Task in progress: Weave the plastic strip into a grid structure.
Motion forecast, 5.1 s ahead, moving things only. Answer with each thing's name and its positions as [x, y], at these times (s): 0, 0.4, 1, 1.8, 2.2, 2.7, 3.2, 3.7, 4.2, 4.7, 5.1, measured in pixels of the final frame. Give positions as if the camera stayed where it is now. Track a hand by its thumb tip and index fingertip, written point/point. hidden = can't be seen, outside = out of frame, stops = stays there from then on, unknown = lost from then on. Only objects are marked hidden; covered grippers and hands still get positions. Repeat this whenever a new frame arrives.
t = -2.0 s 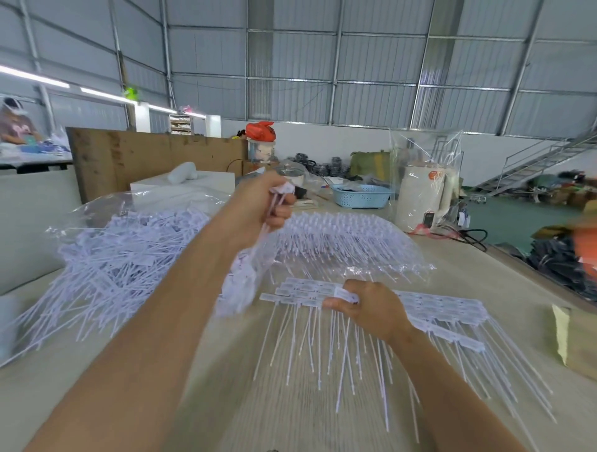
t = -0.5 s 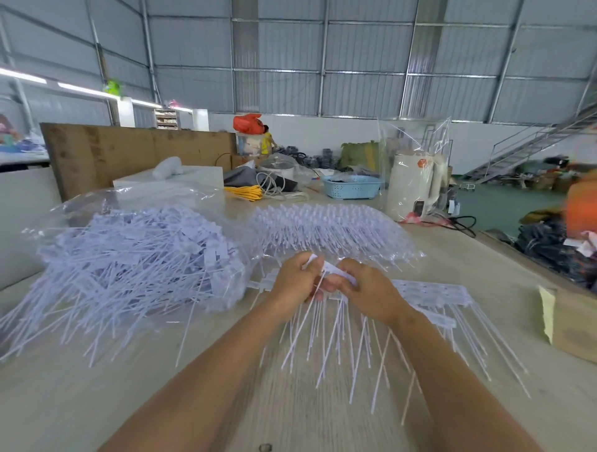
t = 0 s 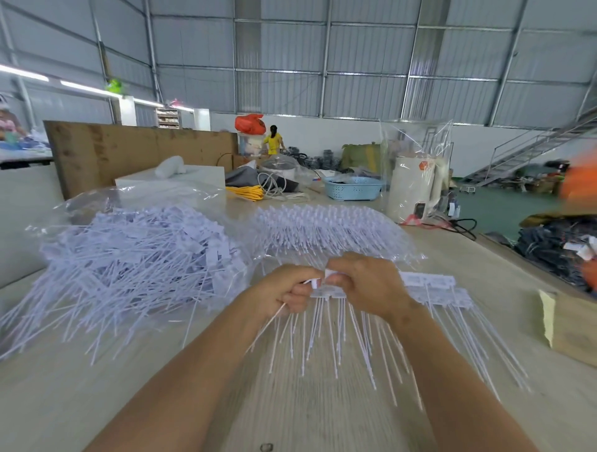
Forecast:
white plastic seal-tie strip: [396, 281] [368, 292] [362, 295] [373, 290] [372, 289] [369, 293] [344, 278] [339, 285] [359, 257] [341, 265] [340, 264]
small bunch of white seal ties: [303, 284] [303, 276] [305, 259] hidden hidden hidden hidden hidden hidden hidden hidden
small bunch of white seal ties: hidden hidden hidden hidden hidden hidden hidden hidden [291, 242] [313, 248] [322, 243]
left hand: [320, 277]/[316, 284] [307, 232]/[331, 265] [323, 256]/[317, 267] [227, 220]/[217, 212] [202, 232]/[196, 196] [266, 199]/[268, 196] [316, 252]/[319, 262] [321, 263]/[322, 271] [310, 237]/[313, 236] [337, 246]/[328, 253] [335, 241]/[331, 250]
right hand: [327, 270]/[328, 269] [304, 271]/[322, 254] [317, 272]/[326, 271] [330, 262]/[342, 260] [328, 262]/[339, 260] [320, 268]/[331, 254] [320, 273]/[330, 261] [320, 276]/[321, 266] [338, 236]/[346, 255] [314, 267]/[327, 241] [329, 259]/[325, 252]

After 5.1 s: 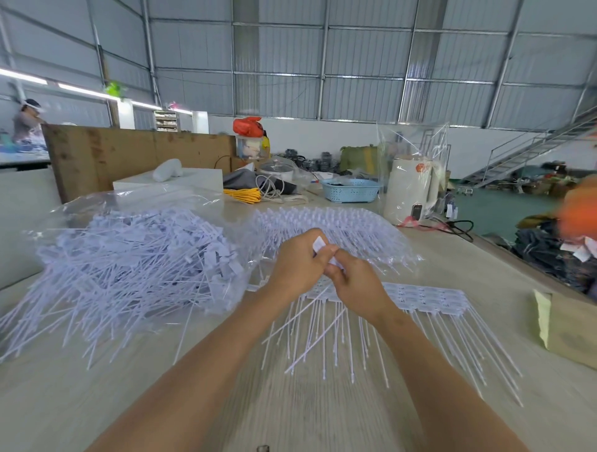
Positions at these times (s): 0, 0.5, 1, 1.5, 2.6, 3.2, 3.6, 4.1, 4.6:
white plastic seal-tie strip: [336, 266] [334, 262] [381, 254] [362, 255] [343, 252] [338, 257] [369, 257] [363, 250] [245, 180]
small bunch of white seal ties: [318, 245] [316, 238] [250, 166] hidden hidden hidden hidden hidden hidden
left hand: [331, 242]/[327, 252] [329, 242]/[327, 249] [284, 170]/[269, 178] [218, 238]/[211, 222] [346, 238]/[337, 248] [338, 244]/[323, 247] [333, 204]/[318, 218] [348, 265]/[358, 267] [223, 198]/[231, 203]
right hand: [325, 260]/[321, 254] [328, 255]/[332, 254] [369, 244]/[375, 263] [347, 245]/[353, 266] [338, 252]/[331, 267] [334, 260]/[335, 262] [372, 234]/[368, 252] [355, 248]/[352, 244] [348, 249]/[344, 250]

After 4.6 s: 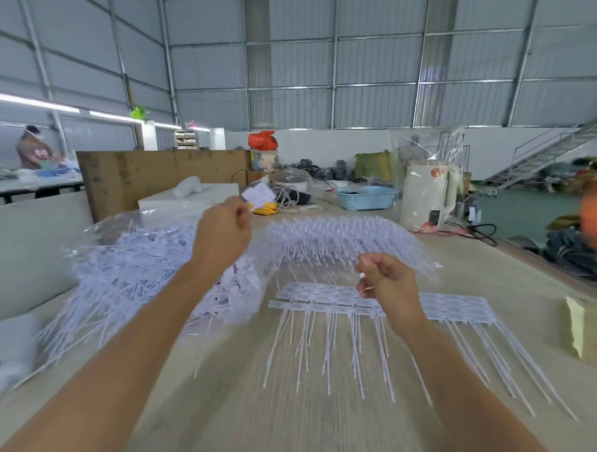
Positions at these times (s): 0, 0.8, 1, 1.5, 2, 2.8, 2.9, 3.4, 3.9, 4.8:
white plastic seal-tie strip: [373, 312] [373, 312] [376, 313] [378, 315] [370, 251] [419, 346] [419, 346] [417, 339] [445, 348] [457, 313]
small bunch of white seal ties: hidden hidden hidden hidden hidden hidden hidden [321, 235] [327, 261] [328, 253]
left hand: [238, 213]/[245, 217] [322, 254]/[331, 257] [305, 306]/[313, 298] [293, 308]/[289, 295] [302, 261]/[301, 244] [349, 260]/[343, 258] [343, 265]/[341, 252] [345, 234]/[334, 246] [363, 248]/[352, 276] [346, 254]/[334, 269]
right hand: [362, 258]/[357, 259] [364, 305]/[365, 296] [359, 309]/[363, 299] [360, 312]/[370, 297] [377, 255]/[377, 245] [338, 269]/[330, 266] [340, 272]/[328, 261] [348, 262]/[347, 268] [338, 277]/[346, 268] [341, 274]/[341, 276]

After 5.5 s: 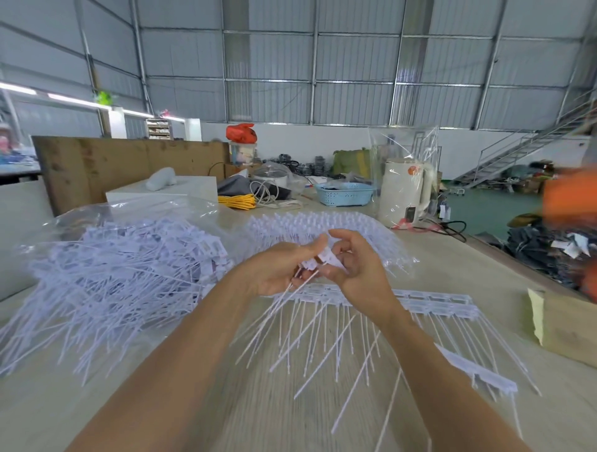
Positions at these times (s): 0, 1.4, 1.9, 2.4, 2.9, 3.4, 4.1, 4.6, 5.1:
white plastic seal-tie strip: [406, 331] [407, 321] [411, 324] [393, 316] [391, 319] [389, 314] [377, 329] [393, 310] [374, 303]
small bunch of white seal ties: hidden hidden hidden hidden hidden [309, 251] [312, 245] [295, 238] [312, 250]
left hand: [332, 239]/[328, 262] [213, 243]/[202, 225] [305, 201]/[296, 200] [325, 245]/[327, 253] [325, 245]/[318, 257] [318, 225]/[323, 251] [331, 244]/[328, 257] [314, 238]/[306, 253] [338, 245]/[327, 263]
right hand: [320, 267]/[325, 234] [320, 272]/[329, 284] [322, 257]/[327, 264] [326, 263]/[331, 262] [320, 270]/[318, 276] [324, 253]/[321, 256] [319, 269]/[316, 278] [335, 264]/[336, 272] [329, 262]/[329, 238]

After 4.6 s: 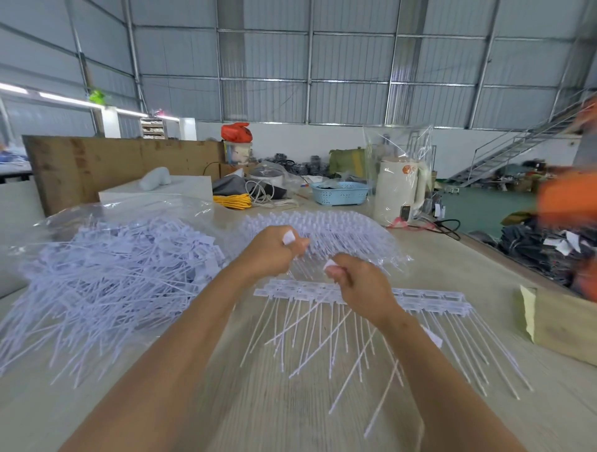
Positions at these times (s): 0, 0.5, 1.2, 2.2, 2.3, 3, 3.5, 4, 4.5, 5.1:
white plastic seal-tie strip: [387, 308] [368, 301] [388, 293] [346, 267] [344, 267] [359, 276] [350, 275] [342, 264] [341, 261] [334, 263]
small bunch of white seal ties: [289, 238] [306, 249] [297, 244] [299, 242] [299, 241] [304, 168] hidden hidden hidden hidden
left hand: [308, 237]/[300, 252] [332, 244]/[321, 262] [318, 243]/[307, 254] [323, 234]/[328, 243] [323, 235]/[327, 242] [330, 167]/[321, 176] [229, 247]/[206, 222] [341, 230]/[328, 226] [325, 242]/[334, 250] [329, 244]/[324, 253]
right hand: [329, 263]/[330, 271] [324, 261]/[323, 237] [325, 263]/[326, 268] [321, 254]/[321, 261] [327, 257]/[323, 264] [345, 254]/[342, 260] [336, 259]/[332, 266] [329, 264]/[325, 239] [328, 256]/[335, 255] [327, 262]/[321, 262]

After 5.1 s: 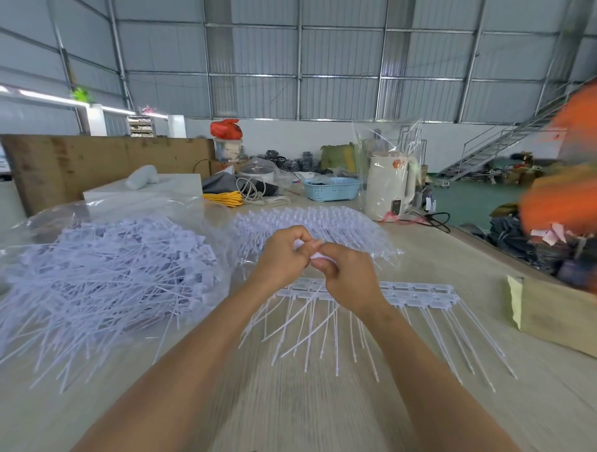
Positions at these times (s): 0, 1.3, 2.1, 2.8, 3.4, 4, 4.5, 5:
white plastic seal-tie strip: [324, 258] [326, 251] [331, 231] [349, 226] hidden hidden hidden hidden
white plastic seal-tie strip: hidden hidden hidden hidden [345, 295] [345, 295] [336, 300] [336, 243]
left hand: [318, 239]/[314, 248] [314, 230]/[307, 238] [338, 251]/[328, 237] [332, 249]/[322, 220] [149, 254]/[142, 255] [243, 187]/[243, 190] [256, 300]/[259, 273] [269, 248]/[270, 243]
right hand: [317, 257]/[311, 257] [320, 250]/[317, 261] [326, 232]/[320, 237] [341, 222]/[336, 226] [349, 233]/[345, 234] [333, 284]/[338, 273] [335, 307]/[332, 289] [358, 246]/[360, 237]

